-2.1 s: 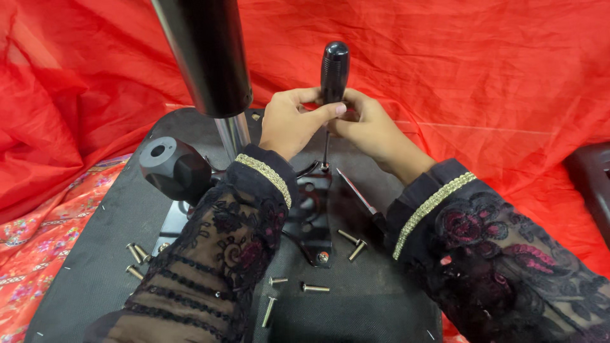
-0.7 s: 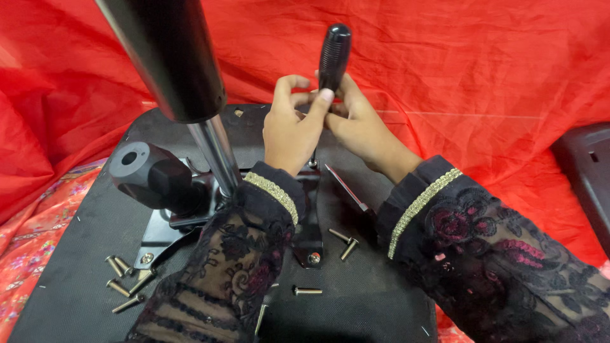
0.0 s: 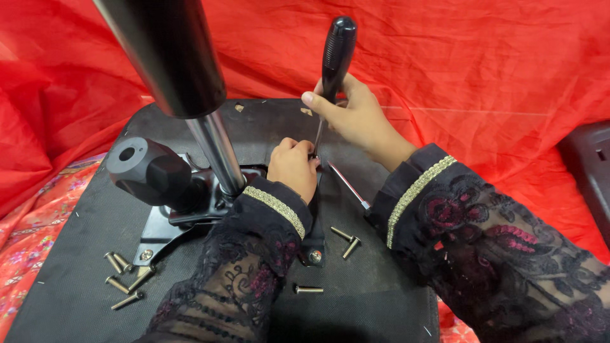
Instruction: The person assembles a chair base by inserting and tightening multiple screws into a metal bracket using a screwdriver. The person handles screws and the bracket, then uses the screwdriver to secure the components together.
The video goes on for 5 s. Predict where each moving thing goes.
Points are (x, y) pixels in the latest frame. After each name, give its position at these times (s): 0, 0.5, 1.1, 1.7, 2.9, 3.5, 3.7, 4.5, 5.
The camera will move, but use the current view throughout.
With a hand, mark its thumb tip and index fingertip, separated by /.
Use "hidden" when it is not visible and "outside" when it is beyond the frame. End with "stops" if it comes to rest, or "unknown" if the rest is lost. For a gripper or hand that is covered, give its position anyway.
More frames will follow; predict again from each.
black ribbed-handle screwdriver: (330, 86) (322, 85) (327, 83) (335, 84) (347, 87) (342, 87) (350, 90) (326, 87) (318, 84)
left hand: (317, 160)/(312, 149) (319, 160)/(315, 155) (320, 161)/(309, 155) (323, 163)/(311, 156) (324, 160)/(309, 153) (313, 161)/(308, 152) (318, 161)/(307, 160) (294, 132)/(297, 111) (338, 77)/(315, 51)
right hand: (306, 101)/(314, 96) (303, 102)/(313, 92) (313, 98)/(316, 91) (324, 97)/(323, 88) (319, 96)/(334, 93) (316, 102)/(336, 86) (320, 102)/(345, 91) (314, 106)/(325, 93) (314, 97)/(311, 73)

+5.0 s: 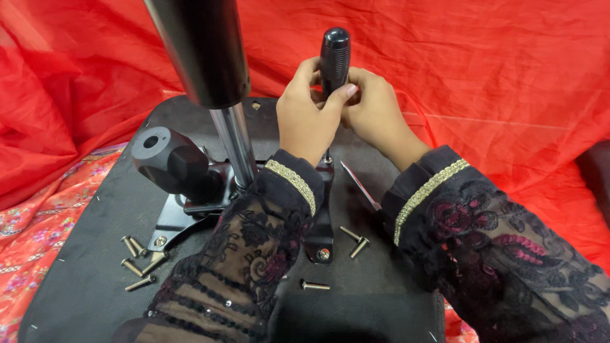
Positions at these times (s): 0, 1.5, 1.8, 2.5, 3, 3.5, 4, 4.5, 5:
left hand: (352, 84)/(331, 60) (343, 92)/(327, 78) (341, 93)/(331, 76) (353, 96)/(338, 91) (357, 99)/(337, 95) (351, 94)/(334, 85) (314, 115)/(311, 111) (326, 167)/(322, 160) (326, 169)/(322, 163)
right hand: (328, 103)/(325, 80) (332, 107)/(336, 101) (334, 105)/(332, 90) (333, 114)/(338, 99) (334, 115)/(328, 103) (329, 114)/(341, 104) (324, 117)/(338, 100) (325, 109)/(327, 92) (318, 119)/(327, 103)

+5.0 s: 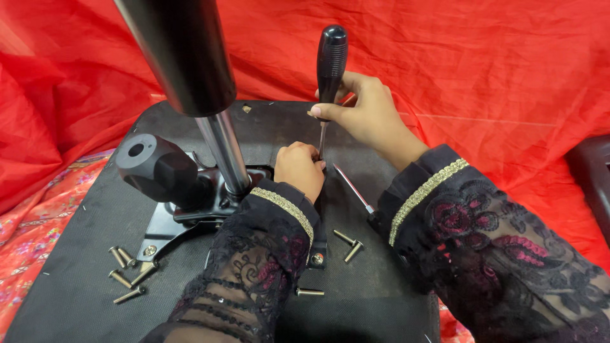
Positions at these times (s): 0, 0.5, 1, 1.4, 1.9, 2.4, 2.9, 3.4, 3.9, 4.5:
black ribbed-handle screwdriver: (327, 91) (356, 93) (354, 91) (346, 89) (352, 89) (345, 89) (350, 89) (352, 91) (353, 91) (393, 147)
right hand: (313, 112)/(322, 97) (330, 107)/(355, 96) (342, 99)/(348, 74) (326, 102)/(348, 73) (340, 94)/(346, 64) (332, 101)/(341, 82) (321, 97)/(348, 87) (342, 110)/(340, 96) (330, 110)/(348, 98) (365, 140)/(382, 145)

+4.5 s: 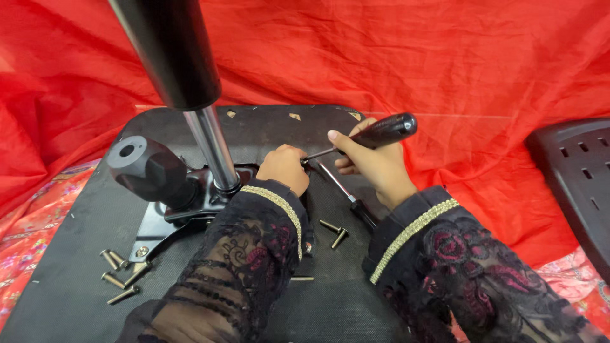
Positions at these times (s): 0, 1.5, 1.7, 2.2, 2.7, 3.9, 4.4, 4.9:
black ribbed-handle screwdriver: (360, 140) (380, 205) (387, 209) (392, 204) (349, 195) (179, 162) (170, 126) (188, 117)
short silver screw: hidden hidden hidden hidden (250, 230) (144, 177) (188, 185) (188, 173)
left hand: (300, 168)/(305, 156) (233, 252)/(254, 241) (242, 267)/(258, 253) (238, 258)/(247, 249) (246, 237)/(249, 227) (148, 178)/(151, 167) (184, 186)/(188, 177) (188, 177)/(187, 160)
right hand: (334, 134)/(351, 139) (350, 179)/(361, 208) (357, 184)/(371, 213) (357, 185)/(370, 207) (314, 177)/(326, 202) (162, 140)/(173, 171) (147, 127)/(171, 135) (170, 126)/(187, 122)

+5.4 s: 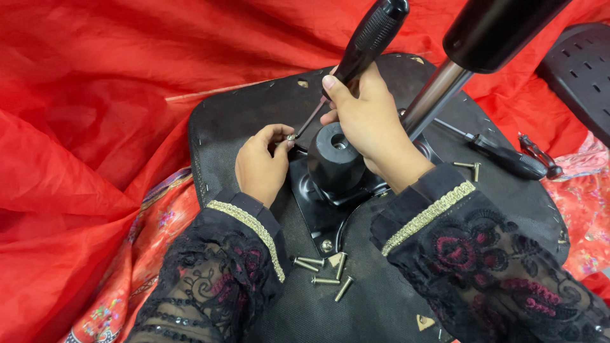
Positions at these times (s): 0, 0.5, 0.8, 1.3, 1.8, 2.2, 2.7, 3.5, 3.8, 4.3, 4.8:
black ribbed-handle screwdriver: (345, 72) (343, 67) (340, 72) (310, 50) (308, 65) (299, 66) (299, 67) (281, 71) (294, 68) (283, 71) (291, 65)
left hand: (288, 141)/(288, 129) (280, 143)/(281, 133) (288, 145)/(285, 135) (287, 148)/(284, 141) (289, 149)/(282, 142) (294, 146)/(284, 140) (292, 146)/(284, 140) (295, 147)/(280, 138) (291, 148)/(286, 140) (294, 146)/(280, 142) (285, 146)/(286, 138)
right hand: (327, 78)/(332, 73) (324, 76)/(331, 72) (322, 76)/(329, 74) (294, 68)/(303, 56) (292, 78)/(301, 71) (283, 86)/(293, 72) (284, 84)/(294, 72) (265, 100)/(279, 78) (268, 91)/(284, 58) (259, 94)/(276, 83) (274, 86)/(275, 74)

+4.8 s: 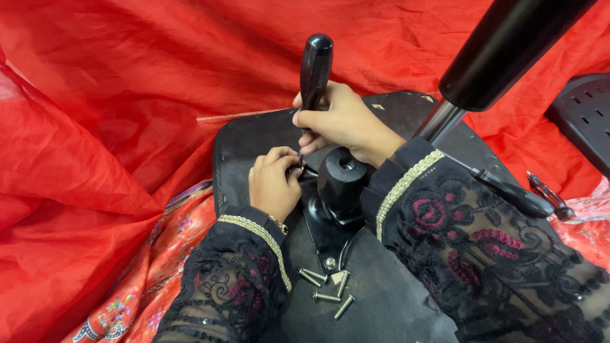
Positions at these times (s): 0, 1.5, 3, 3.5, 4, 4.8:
short silver screw: (301, 167) (303, 183) (298, 177) stops
left hand: (299, 171)/(301, 164) (332, 96)/(319, 76) (336, 103)/(316, 85) (329, 90)/(310, 89) (327, 97)/(308, 90) (336, 104)/(308, 97)
right hand: (295, 118)/(295, 107) (298, 123)/(305, 104) (309, 116)/(307, 106) (305, 119)/(301, 106) stops

